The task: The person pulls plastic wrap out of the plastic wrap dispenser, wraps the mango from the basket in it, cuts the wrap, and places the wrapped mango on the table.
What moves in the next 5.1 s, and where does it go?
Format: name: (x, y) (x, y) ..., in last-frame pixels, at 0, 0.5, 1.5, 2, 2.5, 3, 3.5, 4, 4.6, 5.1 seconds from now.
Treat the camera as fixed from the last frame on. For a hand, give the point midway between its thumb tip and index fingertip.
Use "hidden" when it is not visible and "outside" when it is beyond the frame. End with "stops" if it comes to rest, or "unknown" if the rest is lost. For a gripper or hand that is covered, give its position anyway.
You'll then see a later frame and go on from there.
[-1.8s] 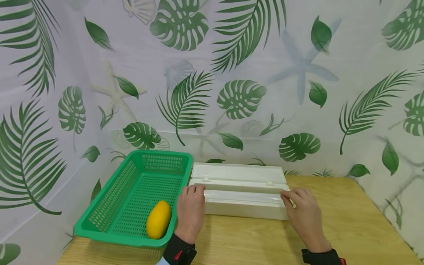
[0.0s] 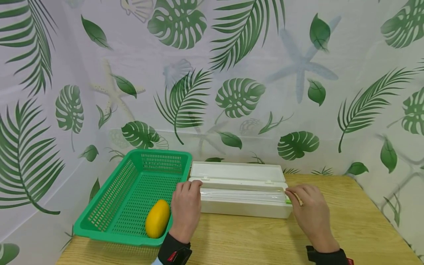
right hand: (288, 187) (289, 186) (292, 185) (293, 185) (295, 184) (297, 184) (298, 183) (301, 185) stops

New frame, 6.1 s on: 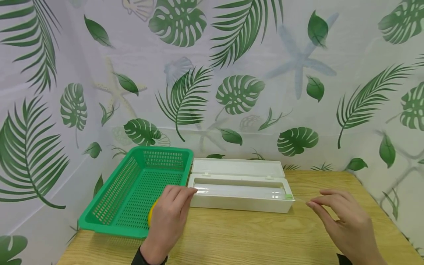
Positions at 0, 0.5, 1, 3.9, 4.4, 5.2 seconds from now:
clear plastic wrap sheet: (248, 197) (249, 197) (250, 199) hidden (241, 238) (242, 238)

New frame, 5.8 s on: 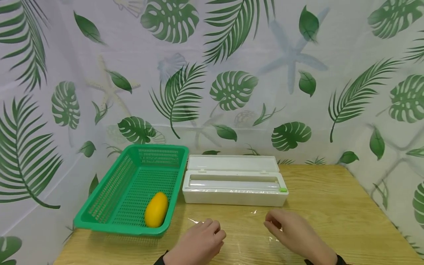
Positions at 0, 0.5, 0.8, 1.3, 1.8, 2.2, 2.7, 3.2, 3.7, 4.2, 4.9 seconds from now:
left hand: (227, 233) (233, 228) (230, 227) (228, 226) (224, 220) (196, 196) (160, 180) (158, 184) (168, 195) (167, 202) (173, 201)

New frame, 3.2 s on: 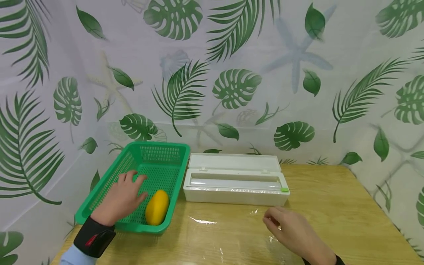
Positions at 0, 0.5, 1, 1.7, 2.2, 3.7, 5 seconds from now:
yellow mango: (157, 208) (157, 208) (161, 207) (164, 205) (166, 202) (165, 180) (245, 207)
left hand: (159, 182) (169, 193) (168, 200) (174, 200) (175, 197) (172, 177) (245, 199)

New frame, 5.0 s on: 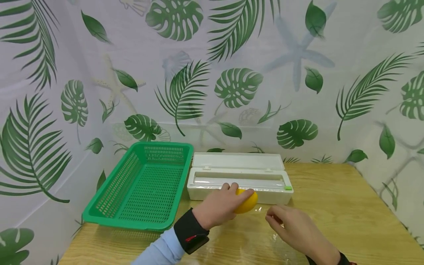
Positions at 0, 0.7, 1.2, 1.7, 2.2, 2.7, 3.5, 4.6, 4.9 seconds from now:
yellow mango: (244, 201) (248, 210) (247, 211) (246, 214) (248, 216) (245, 216) (238, 215) (234, 215) (235, 215)
clear plastic wrap sheet: (242, 234) (242, 234) (242, 234) (242, 234) (242, 234) (242, 234) (242, 234) (231, 229) (233, 230)
left hand: (248, 197) (254, 203) (252, 204) (251, 209) (252, 210) (248, 207) (216, 222) (203, 229) (203, 228)
right hand: (269, 211) (271, 211) (272, 210) (273, 211) (274, 210) (273, 210) (253, 206) (241, 208) (242, 208)

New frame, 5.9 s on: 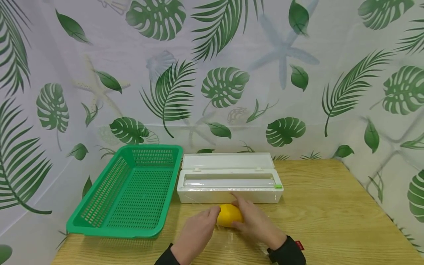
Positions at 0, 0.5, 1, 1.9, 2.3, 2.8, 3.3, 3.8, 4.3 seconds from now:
yellow mango: (229, 216) (237, 214) stops
clear plastic wrap sheet: (231, 233) (237, 232) (237, 233) (237, 234) (238, 234) (238, 233) (239, 233) (242, 233) (247, 232)
left hand: (222, 209) (238, 203) (242, 206) (242, 211) (242, 209) (239, 209) stops
right hand: (236, 201) (238, 199) (240, 198) (239, 203) (239, 203) (239, 202) (240, 203) (243, 203) (266, 216)

